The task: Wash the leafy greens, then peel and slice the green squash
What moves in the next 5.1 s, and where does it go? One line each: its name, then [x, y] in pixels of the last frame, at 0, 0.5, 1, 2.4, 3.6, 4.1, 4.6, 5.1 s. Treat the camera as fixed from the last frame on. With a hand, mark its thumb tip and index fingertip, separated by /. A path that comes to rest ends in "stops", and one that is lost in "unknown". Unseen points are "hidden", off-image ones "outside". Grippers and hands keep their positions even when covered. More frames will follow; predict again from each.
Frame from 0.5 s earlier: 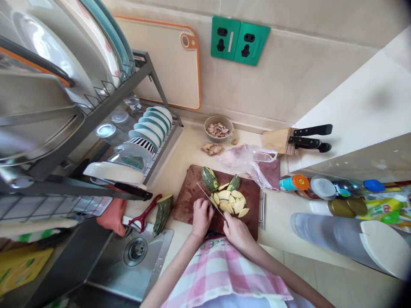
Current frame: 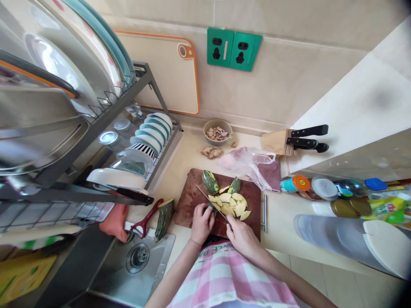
right hand: [229, 225]/[226, 224] [227, 223]/[223, 223] [224, 223]/[221, 223] [229, 226]/[225, 226] [230, 228]/[226, 228] [229, 229]/[226, 229] [231, 231]/[228, 232] [232, 232]/[228, 232]

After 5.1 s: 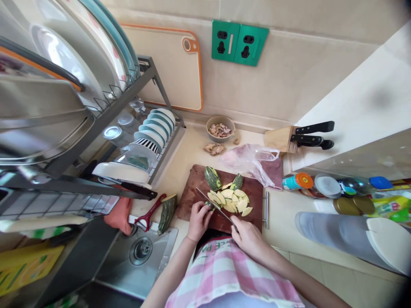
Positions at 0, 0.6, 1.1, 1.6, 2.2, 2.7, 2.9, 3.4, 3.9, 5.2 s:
cleaver with black handle: [216, 207] [217, 209] [220, 209] [218, 208] [218, 208] [216, 209] [219, 211] [220, 212] [221, 213] [229, 214]
right hand: [234, 227]/[230, 227] [237, 230]/[234, 232] [237, 228]/[234, 230] [233, 225]/[230, 227] [233, 227]/[230, 228] [231, 227]/[229, 228] [237, 230]/[234, 232] [239, 231]/[237, 234] [240, 230]/[237, 233] [248, 230]/[247, 236]

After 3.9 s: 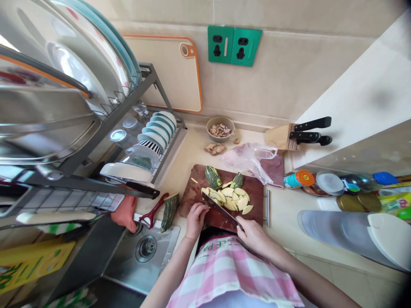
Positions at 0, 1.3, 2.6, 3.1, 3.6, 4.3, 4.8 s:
cleaver with black handle: [221, 210] [229, 211] [224, 217] [223, 218] [241, 218] [230, 213] [246, 231]
left hand: [206, 209]/[208, 210] [209, 208]/[209, 205] [210, 212]/[212, 213] [209, 212]/[212, 214] [211, 199]/[212, 192] [227, 205]/[235, 204] [218, 191]/[225, 190]
right hand: [239, 227]/[237, 230] [248, 227]/[247, 233] [242, 233]/[241, 236] [242, 232]/[241, 236] [265, 232]/[257, 223] [250, 223]/[245, 222] [277, 256]/[268, 245]

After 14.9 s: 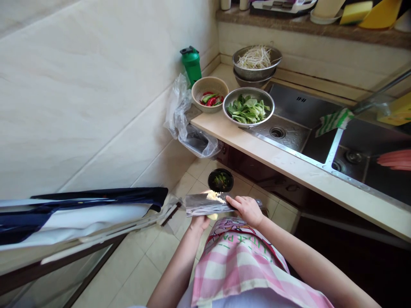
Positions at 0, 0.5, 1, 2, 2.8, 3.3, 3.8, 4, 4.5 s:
cleaver with black handle: [211, 204] [217, 190] [222, 192] [212, 209] outside outside outside outside outside
green squash wedge with pale flesh: [211, 214] [204, 206] [210, 193] [199, 175] [379, 253] outside outside outside outside
left hand: [204, 196]/[210, 192] [200, 196]/[208, 196] [212, 182]/[218, 187] [204, 171]/[204, 172] outside/[391, 250] outside outside outside outside
right hand: [235, 208]/[226, 198] [236, 199]/[230, 190] [232, 194]/[230, 193] [232, 211]/[230, 211] outside outside outside outside outside

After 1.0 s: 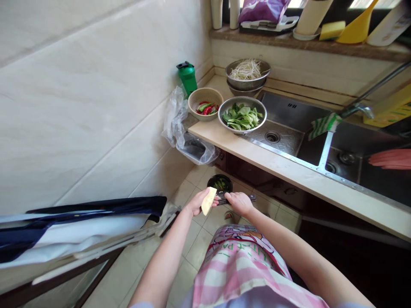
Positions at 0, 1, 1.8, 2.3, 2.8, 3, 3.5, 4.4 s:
cleaver with black handle: [220, 198] [211, 216] outside outside outside outside outside outside
green squash wedge with pale flesh: [209, 200] [198, 182] [379, 254] outside outside outside outside outside
left hand: [210, 189]/[216, 194] [202, 178]/[203, 179] outside/[391, 250] outside outside outside outside outside
right hand: [230, 200]/[229, 199] [231, 217]/[229, 217] outside outside outside outside outside outside

